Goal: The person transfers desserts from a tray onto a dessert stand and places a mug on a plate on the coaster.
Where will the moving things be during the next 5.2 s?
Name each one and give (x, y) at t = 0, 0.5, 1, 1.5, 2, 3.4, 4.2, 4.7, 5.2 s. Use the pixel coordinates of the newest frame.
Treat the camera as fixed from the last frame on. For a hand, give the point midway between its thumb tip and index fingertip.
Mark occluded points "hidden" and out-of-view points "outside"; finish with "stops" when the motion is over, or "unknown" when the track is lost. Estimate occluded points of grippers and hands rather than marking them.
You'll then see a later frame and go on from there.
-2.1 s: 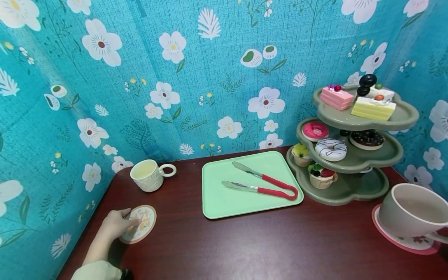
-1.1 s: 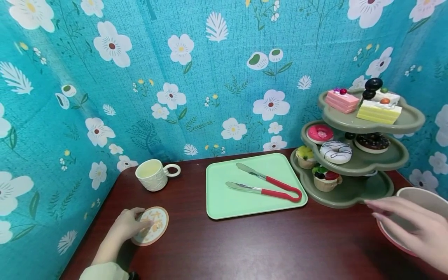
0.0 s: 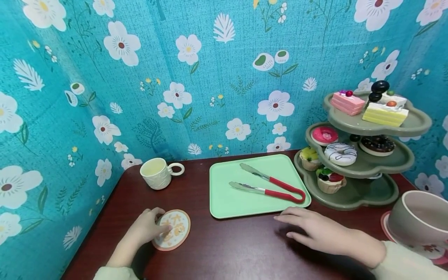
round coaster with orange characters: (171, 229) (179, 233) (188, 236) (200, 241) (210, 248) (239, 250) (255, 253) (261, 252) (274, 252)
left hand: (170, 221) (179, 225) (186, 230) (193, 237) (199, 246) (229, 246) (244, 246) (250, 246) (261, 243)
right hand: (284, 228) (262, 239) (248, 240) (245, 244) (246, 244) (256, 237) (270, 235) (274, 236) (285, 237)

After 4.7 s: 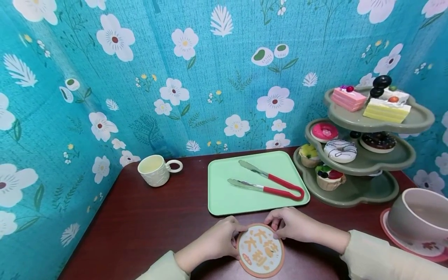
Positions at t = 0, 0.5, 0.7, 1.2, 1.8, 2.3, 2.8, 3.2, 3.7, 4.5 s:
round coaster with orange characters: (260, 250) (272, 250) (276, 250) (285, 248) (302, 245) (319, 242) (328, 241) (333, 241) (338, 240) (339, 240)
left hand: (249, 244) (259, 241) (261, 241) (248, 227) (222, 215) (201, 203) (187, 195) (168, 188) (144, 178) (146, 172)
right hand: (273, 234) (284, 235) (287, 235) (297, 233) (313, 228) (327, 224) (336, 222) (340, 221) (345, 220) (345, 219)

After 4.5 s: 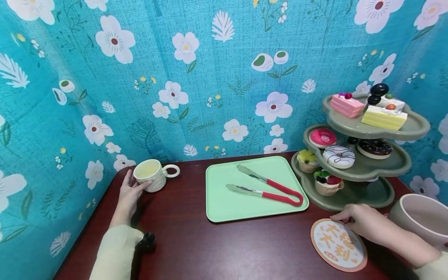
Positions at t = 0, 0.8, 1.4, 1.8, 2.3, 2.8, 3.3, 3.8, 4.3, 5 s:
cream mug with ring handle: (150, 175) (150, 176) (146, 179) (148, 180) (154, 181) (160, 185) (181, 191) (208, 201) (230, 208) (248, 215)
left hand: (142, 176) (149, 172) (146, 175) (149, 175) (154, 175) (159, 180) (184, 186) (212, 197) (233, 205) (252, 211)
right hand: (344, 224) (344, 224) (345, 223) (343, 220) (339, 220) (331, 214) (327, 213) (318, 210) (310, 217) (291, 227)

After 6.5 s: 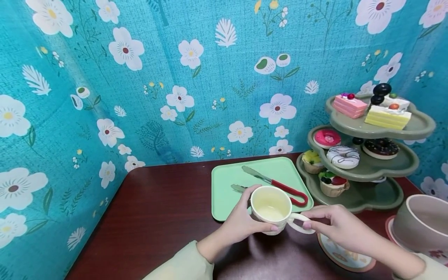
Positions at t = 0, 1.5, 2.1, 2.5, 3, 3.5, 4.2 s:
cream mug with ring handle: (271, 209) (319, 207) (336, 214) (339, 219) (344, 225) (348, 227) (348, 227)
left hand: (274, 205) (246, 202) (225, 206) (218, 206) (209, 200) (203, 197) (201, 196)
right hand: (306, 223) (359, 221) (380, 231) (382, 238) (386, 243) (392, 245) (389, 236)

